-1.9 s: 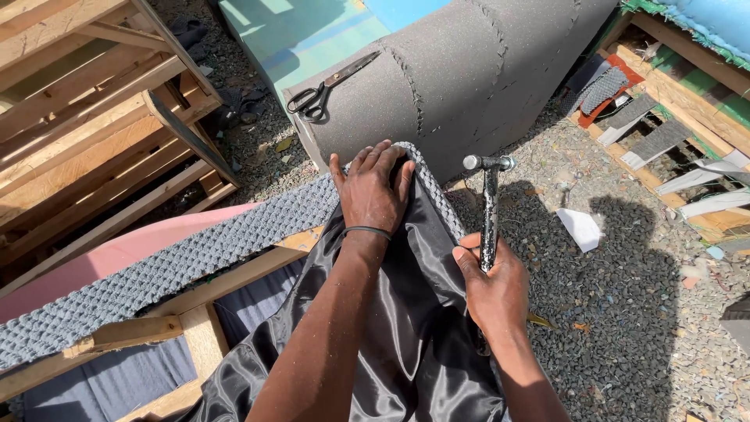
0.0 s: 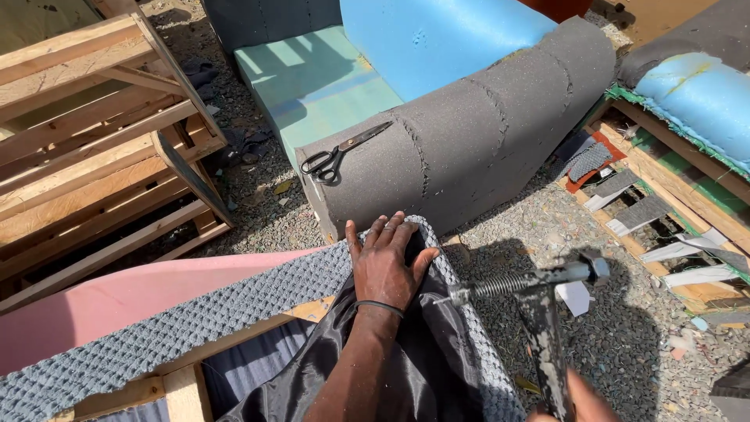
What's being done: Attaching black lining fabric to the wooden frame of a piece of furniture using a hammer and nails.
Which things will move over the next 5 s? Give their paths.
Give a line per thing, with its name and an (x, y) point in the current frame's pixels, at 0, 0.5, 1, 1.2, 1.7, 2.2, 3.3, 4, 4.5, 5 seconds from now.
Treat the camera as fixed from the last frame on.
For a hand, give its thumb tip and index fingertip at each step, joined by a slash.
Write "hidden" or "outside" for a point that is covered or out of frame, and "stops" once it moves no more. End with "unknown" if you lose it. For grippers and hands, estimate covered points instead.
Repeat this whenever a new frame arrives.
metal hammer with bolt head: hidden (466, 251) (459, 260) (472, 260) (501, 310) (543, 384) (440, 252) hidden hidden outside
black satin lining fabric: (422, 358) (416, 375) (422, 382) (418, 382) (414, 366) (414, 368) (410, 381) outside outside outside
left hand: (439, 250)/(415, 228) (441, 260)/(411, 229) (440, 260)/(411, 230) (439, 259)/(411, 231) (408, 244)/(413, 230) (404, 239)/(412, 234) (395, 241)/(397, 221) (363, 312)/(314, 302) outside outside

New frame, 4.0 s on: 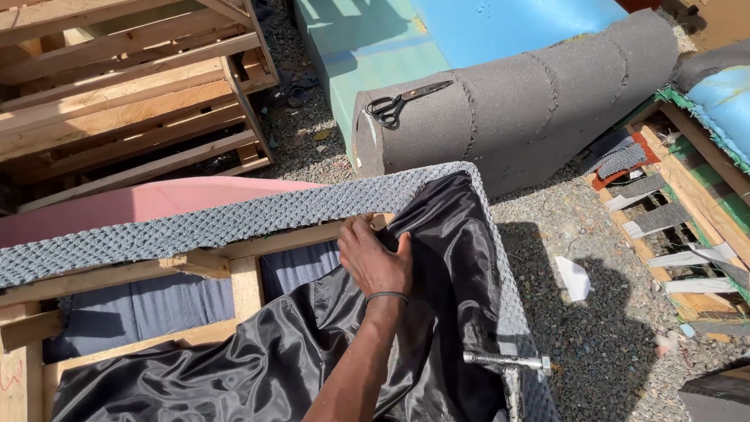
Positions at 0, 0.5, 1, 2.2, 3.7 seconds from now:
black satin lining fabric: (340, 346) (307, 412) outside outside hidden
left hand: (407, 237)/(368, 220) (363, 405)/(351, 381) outside outside outside

